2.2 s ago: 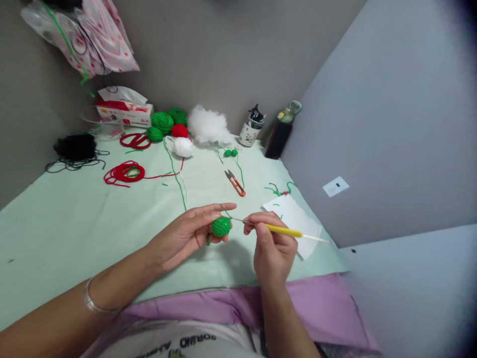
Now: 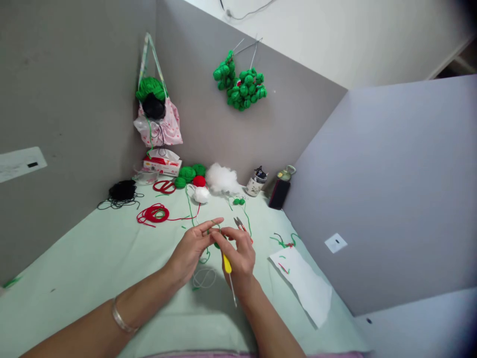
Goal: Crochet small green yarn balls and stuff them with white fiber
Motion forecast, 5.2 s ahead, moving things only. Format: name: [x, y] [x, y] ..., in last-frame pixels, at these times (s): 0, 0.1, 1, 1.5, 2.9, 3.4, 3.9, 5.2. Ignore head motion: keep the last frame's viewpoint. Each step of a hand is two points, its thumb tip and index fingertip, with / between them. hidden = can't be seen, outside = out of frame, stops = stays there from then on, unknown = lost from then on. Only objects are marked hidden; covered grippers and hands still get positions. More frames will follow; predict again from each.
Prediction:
small green crocheted ball: [217, 244] [219, 243] [220, 244] [219, 245] [221, 246] [216, 246] [208, 242] [194, 219]
yellow crochet hook: [227, 265] [236, 256] [246, 238] [233, 250] [246, 236] [247, 229] [254, 226] [206, 207]
orange thread snips: [241, 228] [241, 228] [241, 228] [241, 228] [241, 228] hidden hidden [239, 218]
left hand: [226, 230]/[225, 219] [226, 230]/[227, 224] [225, 232]/[227, 225] [225, 232]/[224, 221] [225, 234]/[227, 226] [224, 233]/[225, 224] [220, 230]/[222, 223] [197, 206]/[198, 205]
right hand: [221, 241]/[212, 233] [225, 238]/[215, 232] [231, 232]/[225, 230] [224, 235]/[217, 230] [231, 230]/[225, 229] [231, 227]/[225, 229] [240, 223]/[234, 227] [244, 218]/[237, 221]

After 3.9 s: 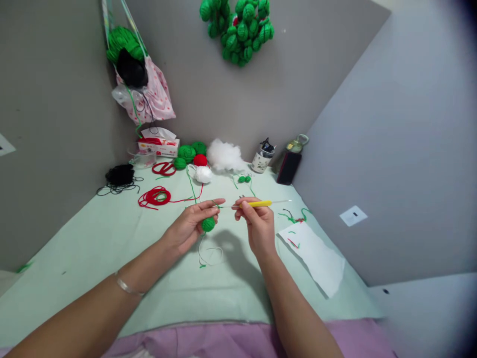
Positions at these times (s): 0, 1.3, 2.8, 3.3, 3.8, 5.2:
small green crocheted ball: [208, 224] [191, 198] [192, 199] [197, 204] [198, 206] [202, 213]
yellow crochet hook: [259, 204] [204, 186] [205, 183] [213, 189] [214, 193] [232, 218]
orange thread snips: hidden [244, 194] [225, 207] [214, 214] [212, 215] hidden
left hand: [220, 209]/[223, 202] [193, 186]/[194, 184] [193, 185]/[191, 187] [197, 192]/[197, 192] [199, 191]/[198, 192] [218, 214]/[220, 209]
right hand: [242, 202]/[236, 205] [249, 196]/[240, 200] [223, 211]/[222, 212] [213, 219]/[209, 218] [214, 218]/[211, 219] [216, 217]/[216, 226]

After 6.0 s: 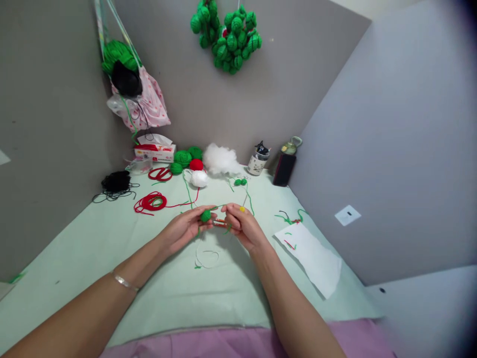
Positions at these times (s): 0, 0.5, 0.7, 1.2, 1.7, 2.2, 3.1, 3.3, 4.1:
small green crocheted ball: [206, 216] [208, 218] [206, 216] [208, 214] [208, 212] [249, 196] [249, 215] stops
yellow crochet hook: [242, 209] [244, 208] [245, 208] [246, 208] [243, 209] [260, 204] [338, 230] [342, 218] [246, 225]
white tissue sheet: [311, 257] [311, 257] [311, 257] [311, 257] [311, 257] [311, 257] [317, 234] [326, 220] [235, 247]
left hand: [208, 209]/[216, 210] [212, 212]/[216, 214] [211, 210]/[213, 216] [210, 213]/[214, 209] [211, 213]/[213, 206] [209, 213]/[210, 210] [217, 217]/[216, 219] [217, 217]/[217, 219] [230, 240]/[230, 222]
right hand: [226, 204]/[223, 212] [229, 203]/[226, 210] [229, 203]/[226, 210] [230, 203]/[227, 209] [228, 204]/[225, 208] [244, 197]/[239, 197] [326, 231]/[325, 233] [338, 219]/[334, 218] [231, 225]/[230, 225]

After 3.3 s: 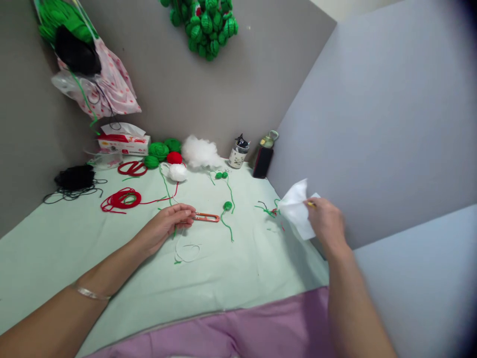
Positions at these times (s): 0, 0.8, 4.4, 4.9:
yellow crochet hook: [310, 204] [224, 215] hidden [265, 233]
white tissue sheet: [297, 207] [210, 236] hidden [245, 231]
left hand: [195, 210]/[196, 212] [208, 231]/[208, 214] unknown
right hand: [307, 205]/[303, 204] [208, 216]/[209, 217] unknown

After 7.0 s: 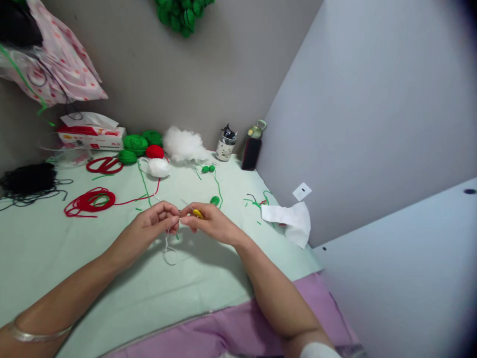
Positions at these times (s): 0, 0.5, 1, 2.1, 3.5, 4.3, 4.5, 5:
yellow crochet hook: [197, 213] [207, 199] [202, 203] [216, 198] [188, 219] [201, 216] [211, 209] [204, 208]
green yarn ball: [127, 157] [127, 157] [127, 157] [127, 157] [127, 157] [138, 156] [140, 156] [184, 210]
thin white thread: [170, 249] [166, 246] [164, 251] [175, 232] [193, 252] [191, 252] [196, 248] [196, 246]
left hand: [180, 213]/[177, 217] [177, 211]/[173, 214] [180, 221]/[178, 223] [103, 171]/[104, 174] [149, 198]/[163, 201] unknown
right hand: [180, 222]/[185, 226] [195, 199]/[195, 212] [185, 202]/[189, 210] [205, 201]/[203, 208] [164, 226]/[170, 236] [180, 226]/[187, 232] [185, 215]/[190, 223] [188, 206]/[184, 197]

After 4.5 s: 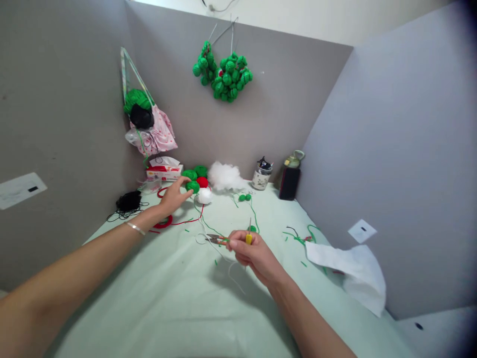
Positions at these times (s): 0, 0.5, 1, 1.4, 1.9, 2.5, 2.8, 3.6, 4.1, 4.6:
green yarn ball: [192, 187] [225, 237] [228, 233] [227, 234] [230, 233] [236, 233] [234, 232] [235, 228] [228, 231] [195, 191]
white yarn ball: [204, 196] [204, 196] [204, 196] [204, 196] [204, 196] [204, 196] [204, 196] [194, 192] [183, 188] [183, 188]
left hand: [195, 188]/[193, 181] [221, 241]/[215, 235] [225, 228]/[221, 227] [221, 231]/[220, 229] [220, 232]/[221, 231] [222, 238]/[229, 231] [221, 235]/[227, 235] unknown
right hand: [227, 241]/[230, 249] [229, 233]/[225, 225] [231, 227]/[227, 226] [226, 233]/[228, 232] [235, 222]/[232, 234] [237, 222]/[241, 233] [234, 223]/[241, 233] [241, 217]/[239, 231] [235, 219]/[232, 234] [232, 228]/[233, 236]

